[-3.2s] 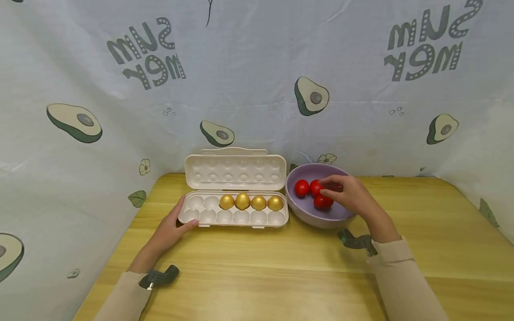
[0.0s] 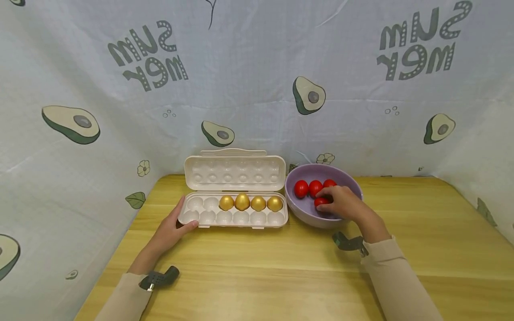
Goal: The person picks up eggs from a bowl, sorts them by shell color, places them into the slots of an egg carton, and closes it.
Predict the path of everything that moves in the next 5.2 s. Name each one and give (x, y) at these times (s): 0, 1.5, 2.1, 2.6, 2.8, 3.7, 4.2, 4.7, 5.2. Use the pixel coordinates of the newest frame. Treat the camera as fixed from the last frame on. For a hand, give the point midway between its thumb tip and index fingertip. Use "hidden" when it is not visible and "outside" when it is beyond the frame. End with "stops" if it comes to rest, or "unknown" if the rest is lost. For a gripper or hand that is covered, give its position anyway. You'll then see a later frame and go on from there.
red egg: (322, 206) (317, 198) (314, 197) (313, 195) (312, 195) (306, 194) (301, 195) (298, 195) (294, 195)
right hand: (328, 205) (323, 196) (321, 194) (320, 193) (319, 193) (314, 192) (309, 195) (307, 194) (303, 194)

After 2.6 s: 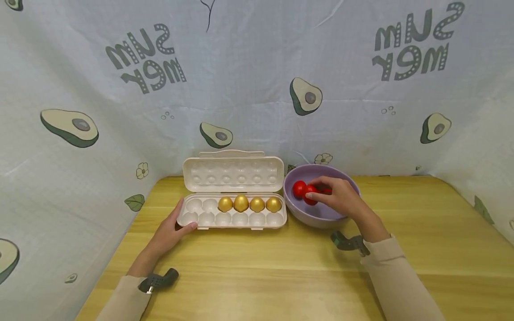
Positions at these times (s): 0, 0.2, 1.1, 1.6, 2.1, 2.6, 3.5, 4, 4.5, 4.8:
red egg: (311, 195) (310, 195) (304, 194) (299, 195) (296, 195) (292, 195) (287, 198) (286, 199) (283, 203) (281, 205)
right hand: (318, 192) (317, 193) (312, 192) (308, 195) (305, 194) (301, 194) (295, 197) (293, 198) (289, 202) (288, 204)

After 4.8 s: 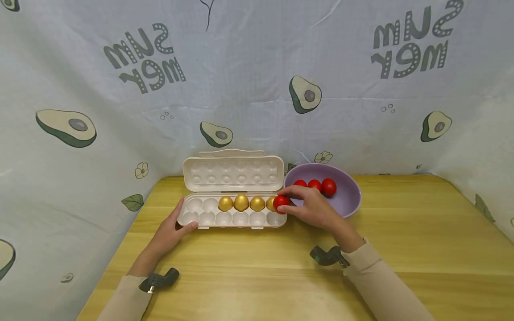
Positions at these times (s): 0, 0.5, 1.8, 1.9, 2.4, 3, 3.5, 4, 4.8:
red egg: (281, 204) (280, 207) (278, 214) stops
right hand: (287, 203) (287, 207) (284, 216) (284, 216) (284, 216) (284, 217) (285, 217) (285, 217) (288, 206)

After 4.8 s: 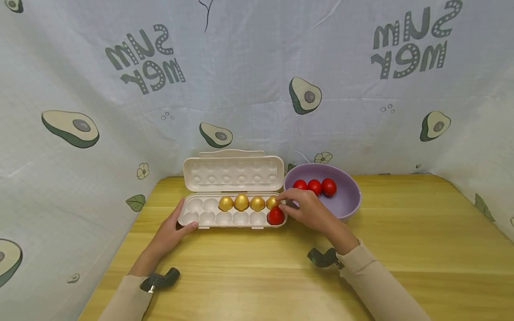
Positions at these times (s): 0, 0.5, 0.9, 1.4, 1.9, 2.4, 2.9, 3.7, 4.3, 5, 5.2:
right hand: (287, 206) (291, 201) (296, 191) (299, 182) (302, 179) (304, 180) (306, 181) (308, 183) (307, 186) (305, 192) (305, 193)

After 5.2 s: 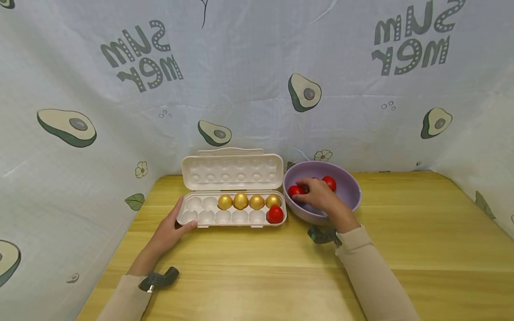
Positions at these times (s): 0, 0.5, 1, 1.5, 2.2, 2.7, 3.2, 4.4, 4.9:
red egg: (296, 193) (296, 195) (296, 196) (296, 196) (297, 193) (297, 188) (298, 187) (296, 180) (295, 178)
right hand: (305, 192) (304, 195) (304, 198) (304, 198) (304, 193) (306, 188) (306, 186) (304, 179) (303, 178)

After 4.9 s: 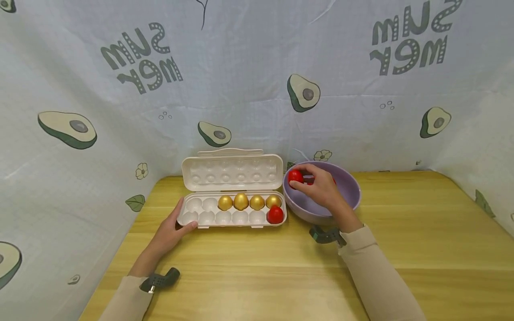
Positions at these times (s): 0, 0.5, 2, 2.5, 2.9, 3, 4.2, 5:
red egg: (295, 178) (290, 179) (273, 190) (270, 194) (268, 195) (268, 196) (263, 206) (261, 210)
right hand: (302, 178) (297, 179) (280, 189) (278, 193) (275, 196) (275, 196) (270, 206) (269, 210)

